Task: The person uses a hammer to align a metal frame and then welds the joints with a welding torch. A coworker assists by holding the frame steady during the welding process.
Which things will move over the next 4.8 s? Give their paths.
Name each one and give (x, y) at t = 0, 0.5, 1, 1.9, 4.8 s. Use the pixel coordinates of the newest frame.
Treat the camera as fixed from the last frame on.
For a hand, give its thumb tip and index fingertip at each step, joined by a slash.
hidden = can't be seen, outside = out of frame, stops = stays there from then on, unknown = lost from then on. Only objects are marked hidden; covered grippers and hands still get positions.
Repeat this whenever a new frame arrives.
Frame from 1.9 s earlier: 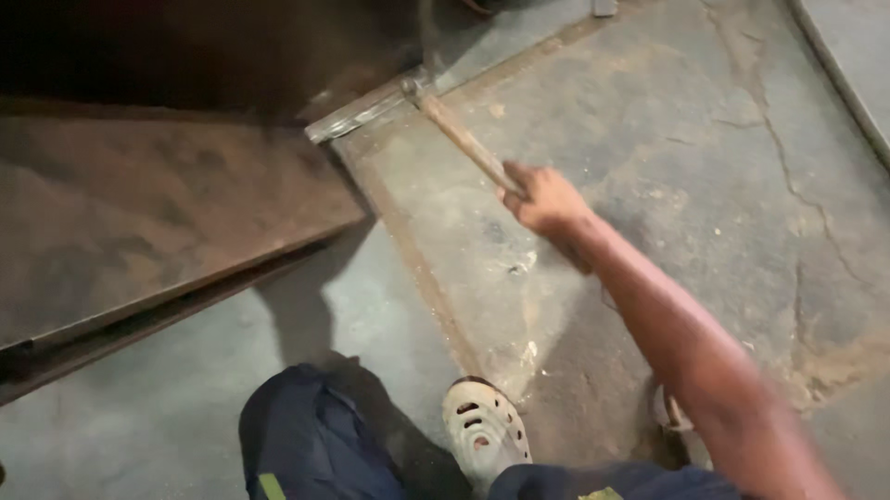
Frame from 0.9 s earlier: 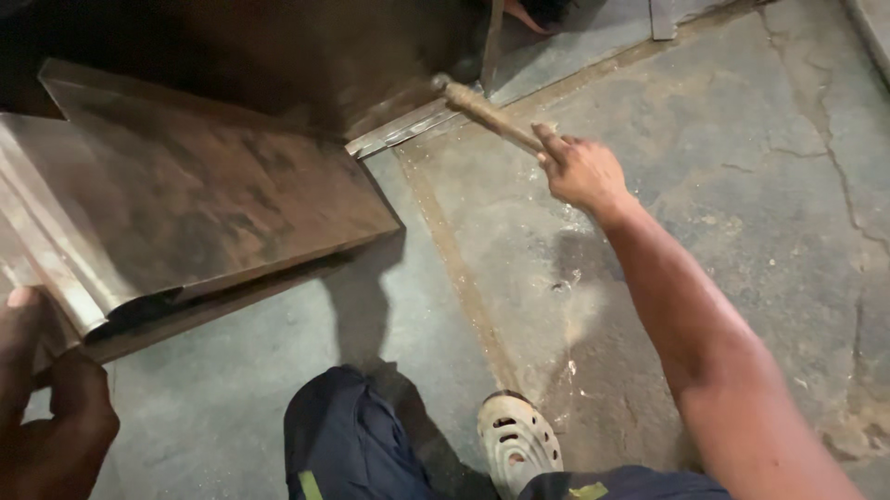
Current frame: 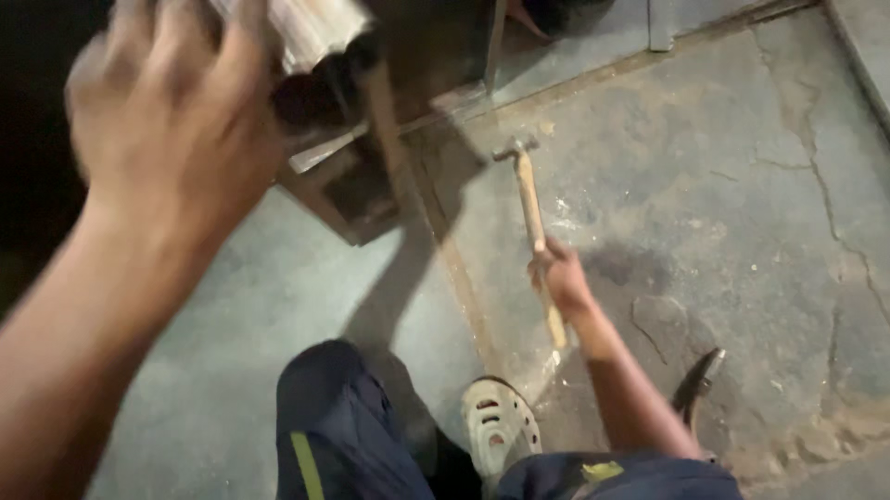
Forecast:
wooden-handled hammer: (535, 233) (540, 255) (540, 255) (523, 216) (503, 271)
steel leg panel with corrugated end: (334, 125) (435, 137) (448, 116) (468, 85) hidden
left hand: (227, 67)/(233, 17) (359, 27)/(349, 23) unknown
right hand: (536, 241)/(532, 230) (539, 261)/(529, 260) (536, 259)/(528, 259) (515, 236)/(510, 223) (498, 284)/(493, 275)

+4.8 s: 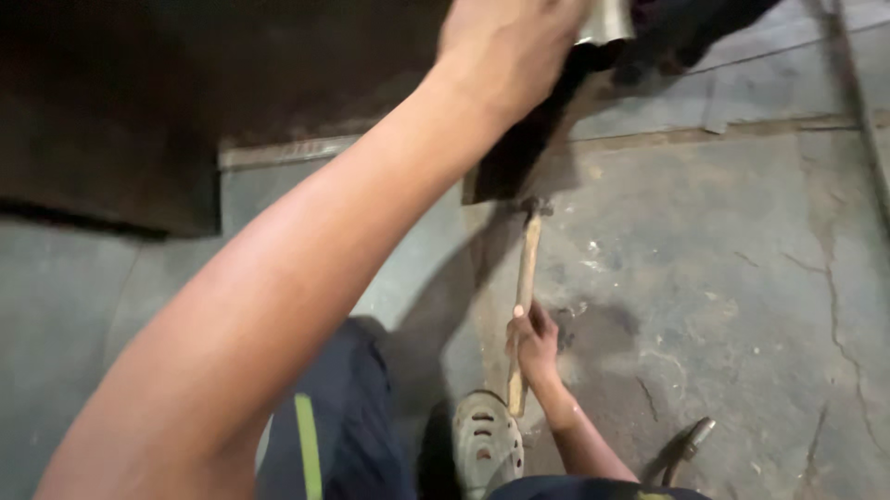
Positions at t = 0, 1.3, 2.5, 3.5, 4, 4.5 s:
right hand: (518, 306)/(515, 296) (509, 309)/(509, 298) (513, 303)/(514, 289) (508, 303)/(521, 279) (512, 290)/(517, 274) (507, 298)/(511, 279)

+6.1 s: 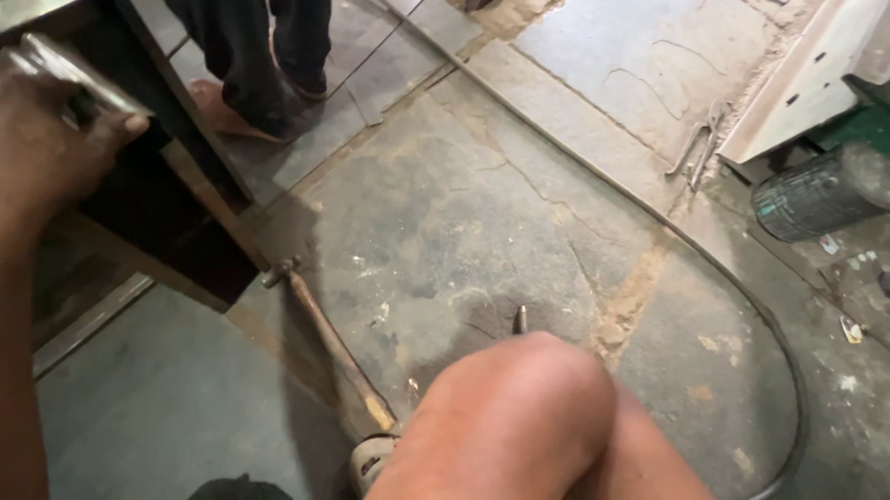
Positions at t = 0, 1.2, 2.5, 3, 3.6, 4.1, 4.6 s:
wooden-handled hammer: (334, 344) (321, 225) (363, 304) (352, 309) stops
steel leg panel with corrugated end: (160, 208) hidden (164, 196) (153, 197) (159, 197) (158, 184) (169, 184)
right hand: outside (330, 255)/(337, 221) (354, 284)/(365, 285) (403, 326)/(375, 340) (417, 269)/(406, 286) (320, 328)/(340, 329) (327, 327)/(349, 326)

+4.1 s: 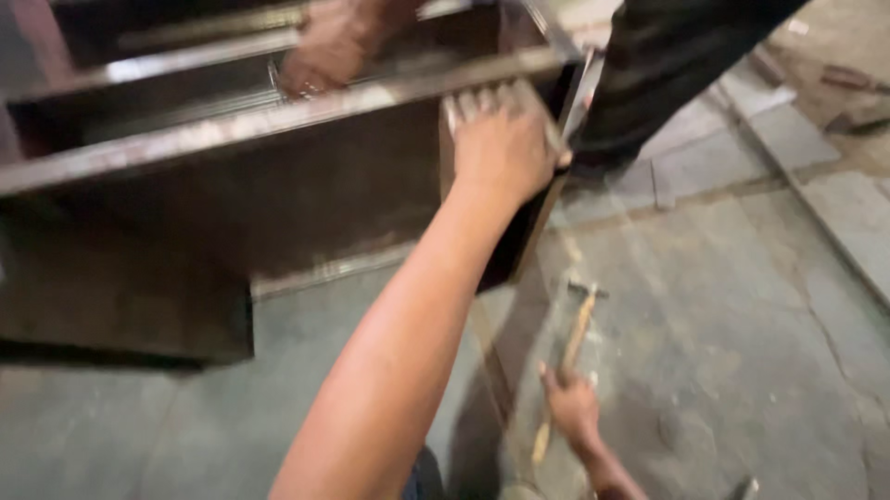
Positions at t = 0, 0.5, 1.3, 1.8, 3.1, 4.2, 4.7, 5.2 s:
steel leg panel with corrugated end: (528, 208) (530, 208) (526, 212) (516, 216) (505, 226) (508, 221) (514, 218) (514, 216)
left hand: (566, 150)/(519, 96) (567, 153)/(536, 134) (570, 155)/(534, 134) (568, 156)/(527, 116) (559, 161)/(524, 127) (562, 160)/(527, 117) stops
right hand: (536, 367)/(548, 377) (541, 369)/(556, 380) (545, 358)/(564, 381) (546, 360)/(565, 380) (554, 360)/(568, 376) (558, 351)/(567, 366) (547, 351)/(555, 354) (553, 348)/(569, 367)

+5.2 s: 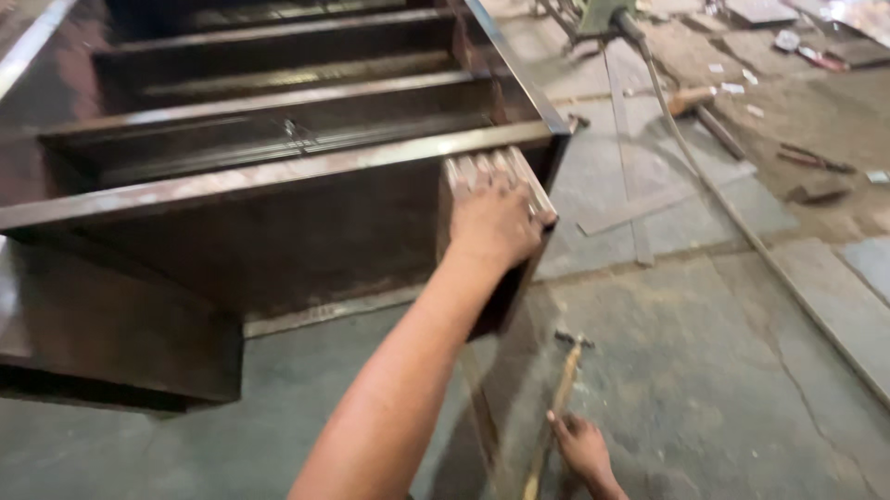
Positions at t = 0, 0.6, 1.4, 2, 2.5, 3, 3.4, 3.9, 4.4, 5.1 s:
wooden-handled hammer: (552, 417) (552, 417) (552, 417) (526, 425) outside outside outside hidden hidden outside
steel leg panel with corrugated end: (503, 271) (500, 278) (476, 262) stops
welding torch: outside outside outside outside outside outside (335, 444) outside outside (749, 451)
left hand: (551, 215)/(519, 179) (546, 228)/(517, 181) (549, 416)/(532, 387) (522, 456)/(508, 444) outside outside outside (308, 401)/(320, 411) (281, 418)/(301, 434) outside
right hand: (539, 401)/(555, 421) (547, 399)/(559, 426) outside outside outside/(685, 495) outside/(417, 477) (370, 464)/(379, 459) outside outside (697, 358)/(726, 358)

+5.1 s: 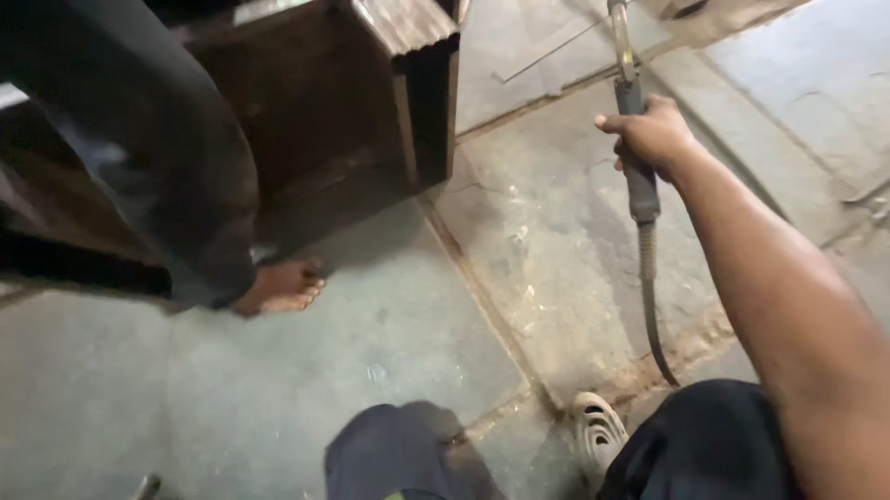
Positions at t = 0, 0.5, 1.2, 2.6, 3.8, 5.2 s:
wooden-handled hammer: (146, 487) (330, 400) (493, 302) (422, 282) (515, 174) (505, 178)
welding torch: (634, 132) (608, 132) (645, 124) (580, 51) (542, 71) (524, 63)
left hand: (276, 463)/(282, 468) (336, 436)/(334, 442) (478, 326)/(491, 317) (425, 310)/(410, 302) (534, 183)/(522, 193) (521, 176)/(520, 192)
right hand: (603, 116)/(624, 115) (567, 142)/(588, 148) (570, 179)/(587, 186) (512, 161)/(527, 133) (474, 130)/(468, 93) (480, 116)/(481, 64)

